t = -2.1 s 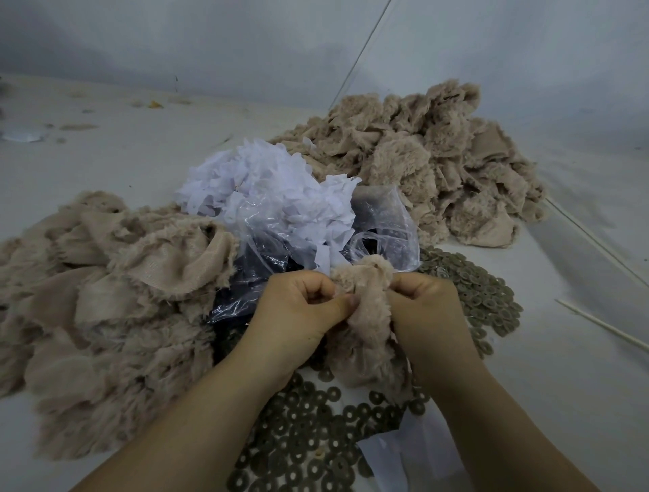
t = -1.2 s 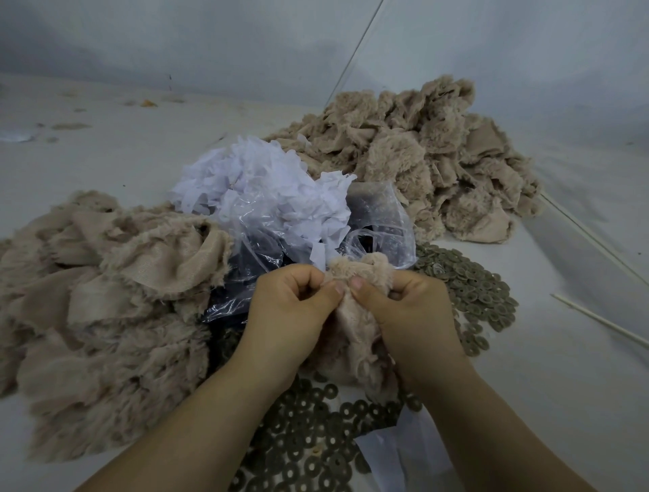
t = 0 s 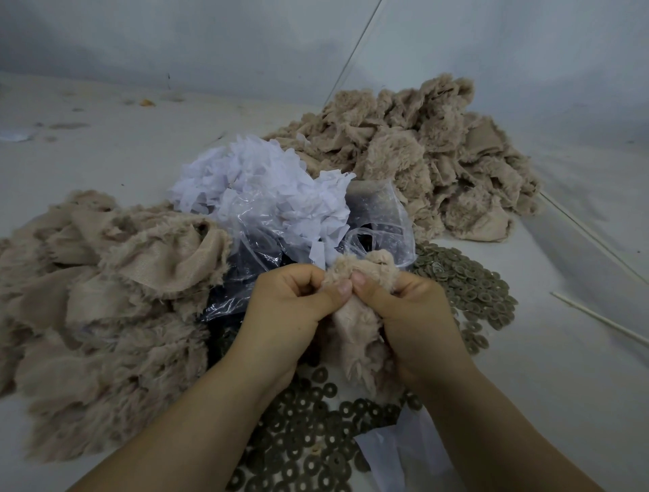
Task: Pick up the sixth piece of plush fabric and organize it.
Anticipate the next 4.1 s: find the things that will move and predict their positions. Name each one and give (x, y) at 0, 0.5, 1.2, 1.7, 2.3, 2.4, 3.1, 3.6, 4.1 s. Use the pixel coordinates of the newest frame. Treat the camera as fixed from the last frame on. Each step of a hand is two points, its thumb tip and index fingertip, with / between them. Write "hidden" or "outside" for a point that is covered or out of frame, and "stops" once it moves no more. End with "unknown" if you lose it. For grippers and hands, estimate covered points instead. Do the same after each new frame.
tan plush fabric piece: (358, 323) (356, 320) (355, 320) (355, 321) (355, 319) (356, 320) (363, 320) (360, 317) (351, 310)
left hand: (356, 286)/(330, 306) (336, 274)/(336, 300) (342, 283)/(335, 300) (340, 278)/(344, 297) (338, 278)/(344, 274) (342, 280)/(350, 273) (356, 292)/(355, 271) (347, 287)/(344, 273) (338, 275)/(333, 262)
right hand: (354, 278)/(344, 279) (356, 274)/(345, 272) (349, 286)/(347, 279) (352, 277)/(354, 289) (353, 280)/(347, 276) (354, 279)/(348, 275) (356, 281)/(343, 276) (356, 277)/(339, 266) (361, 266)/(338, 281)

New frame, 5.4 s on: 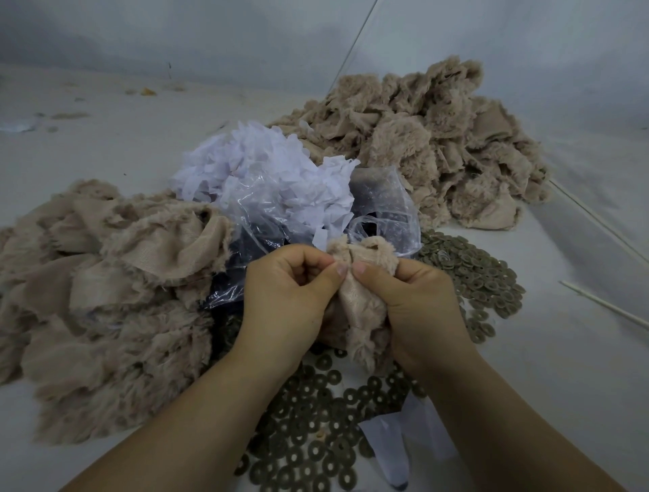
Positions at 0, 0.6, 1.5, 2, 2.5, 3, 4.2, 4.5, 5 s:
tan plush fabric piece: (361, 304) (363, 307) (354, 307) (352, 310) (347, 324) (351, 326) (358, 316) (358, 311) (359, 321)
left hand: (340, 265)/(340, 266) (338, 268)/(343, 261) (342, 271)/(349, 280) (340, 269)/(345, 283) (345, 269)/(336, 284) (341, 269)/(333, 289) (341, 268)/(347, 278) (340, 265)/(344, 273) (337, 275)/(334, 288)
right hand: (356, 267)/(346, 265) (352, 273)/(358, 251) (379, 246)/(390, 266) (444, 294)/(441, 294) (348, 279)/(347, 266) (353, 269)/(348, 255) (356, 271)/(351, 264) (356, 260)/(361, 251) (354, 274)/(343, 268)

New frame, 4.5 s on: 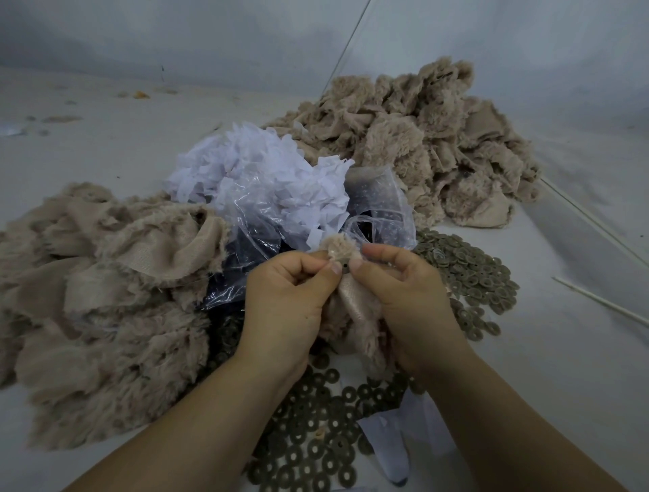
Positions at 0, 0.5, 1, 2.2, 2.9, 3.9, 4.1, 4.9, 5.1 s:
left hand: (336, 264)/(341, 272) (334, 274)/(331, 287) (334, 259)/(324, 287) (339, 263)/(363, 249) (339, 262)/(348, 243) (338, 264)/(345, 249) (331, 259)/(340, 243) (340, 262)/(344, 249) (334, 260)/(339, 250)
right hand: (352, 259)/(357, 250) (351, 272)/(339, 267) (351, 270)/(342, 256) (354, 261)/(333, 257) (355, 260)/(338, 251) (349, 270)/(332, 260) (345, 276)/(324, 264) (349, 274)/(343, 268) (349, 273)/(340, 270)

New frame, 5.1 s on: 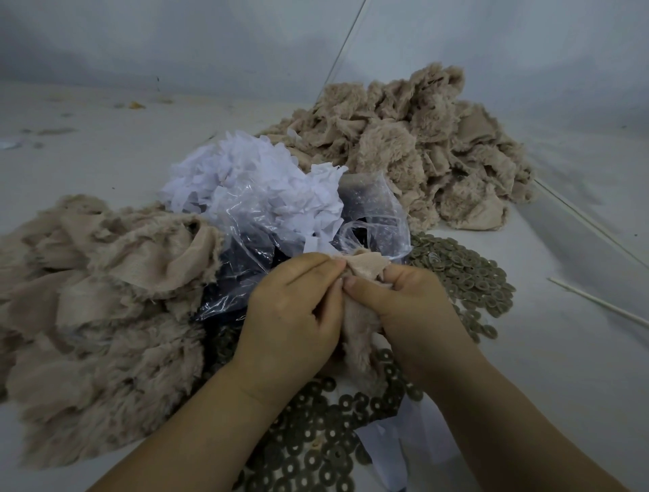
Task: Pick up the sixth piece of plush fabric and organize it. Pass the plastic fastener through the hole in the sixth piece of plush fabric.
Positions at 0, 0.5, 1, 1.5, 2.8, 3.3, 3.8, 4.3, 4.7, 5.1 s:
tan plush fabric piece: (358, 325) (366, 324) (360, 329) (362, 324) (353, 324) (353, 330) (355, 330) (353, 333) (351, 322) (332, 333)
olive plastic washer: hidden hidden hidden (351, 278) (335, 305) (344, 307) (340, 305) (342, 307) (337, 305) hidden
left hand: (327, 267)/(333, 258) (341, 272)/(343, 255) (349, 288)/(351, 283) (355, 286)/(355, 261) (335, 269)/(317, 290) (323, 266)/(330, 287) (327, 272)/(339, 290) (329, 270)/(335, 294) (323, 266)/(324, 295) (300, 278)/(294, 305)
right hand: (343, 280)/(334, 278) (346, 280)/(348, 288) (351, 279)/(341, 286) (358, 268)/(342, 268) (363, 258)/(336, 265) (352, 267)/(326, 279) (351, 266)/(324, 279) (351, 276)/(321, 283) (368, 232)/(367, 242) (287, 259)/(280, 256)

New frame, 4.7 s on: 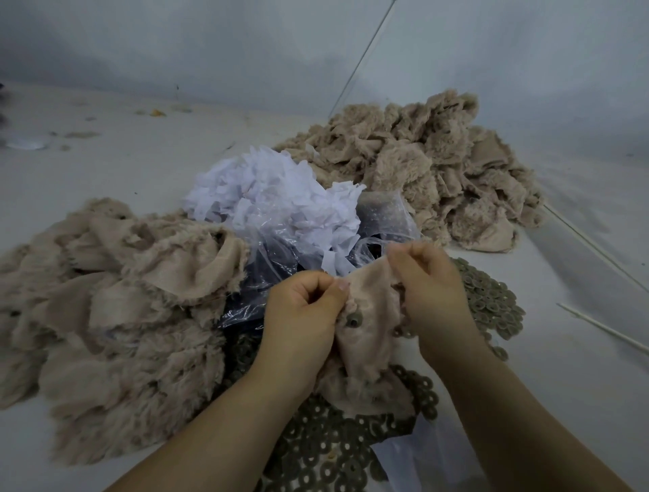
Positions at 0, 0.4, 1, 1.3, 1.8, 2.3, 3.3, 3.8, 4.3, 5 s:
tan plush fabric piece: (367, 337) (352, 347) (354, 353) (354, 352) (356, 348) (372, 346) (379, 355) (376, 358) (379, 362) (370, 367)
olive plastic washer: (354, 320) hidden hidden hidden hidden (363, 327) (367, 337) (369, 343) (372, 342) (360, 343)
black plastic fastener: (354, 321) hidden hidden hidden hidden (363, 327) hidden hidden (372, 342) (360, 344)
left hand: (343, 281)/(344, 310) (322, 292)/(317, 318) (323, 294)/(327, 312) (324, 294)/(328, 312) (327, 278)/(334, 303) (367, 285)/(364, 299) (368, 303)/(366, 314) (362, 299)/(362, 294) (371, 306)/(379, 301) (355, 309)/(360, 309)
right hand: (387, 250)/(384, 259) (305, 271)/(298, 268) (306, 274)/(298, 276) (303, 284)/(290, 298) (370, 262)/(359, 254) (384, 306)/(373, 299) (374, 293)/(377, 306) (374, 304)/(404, 258) (378, 298)/(382, 277) (367, 311)/(363, 299)

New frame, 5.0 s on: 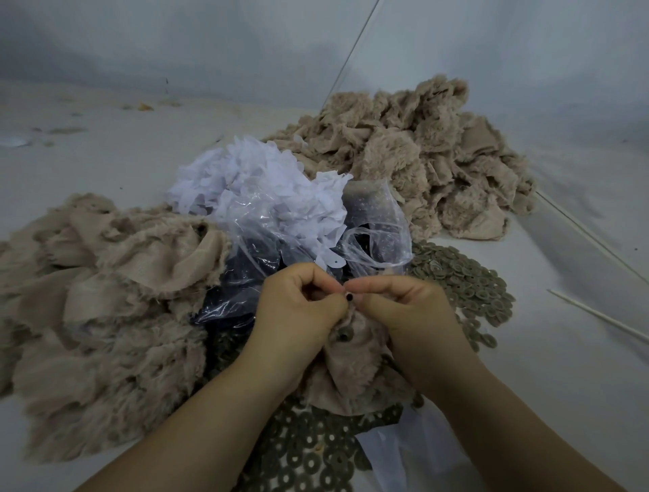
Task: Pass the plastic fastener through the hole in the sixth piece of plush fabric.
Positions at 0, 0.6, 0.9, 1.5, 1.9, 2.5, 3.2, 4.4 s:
olive plastic washer: (345, 333) (359, 325) (354, 328) hidden hidden hidden hidden hidden
black plastic fastener: (345, 334) (359, 325) (354, 328) hidden hidden hidden hidden hidden
black plastic fastener: (349, 297) (365, 291) (357, 294) hidden hidden hidden hidden hidden
white fabric patch with hole: (329, 258) (342, 242) (348, 235) (345, 283) (342, 283) (333, 293) (345, 283) (363, 321)
left hand: (340, 299)/(343, 299) (330, 250)/(331, 260) (353, 229)/(353, 243) (348, 282)/(336, 296) (342, 282)/(328, 310) (340, 286)/(333, 310) (343, 287)/(341, 293) (344, 309)/(370, 292)
right hand: (352, 300)/(348, 288) (365, 292)/(361, 280) (363, 294)/(363, 257) (356, 301)/(348, 268) (357, 303)/(353, 296) (356, 303)/(351, 294) (369, 290)/(362, 279) (370, 281)/(369, 274)

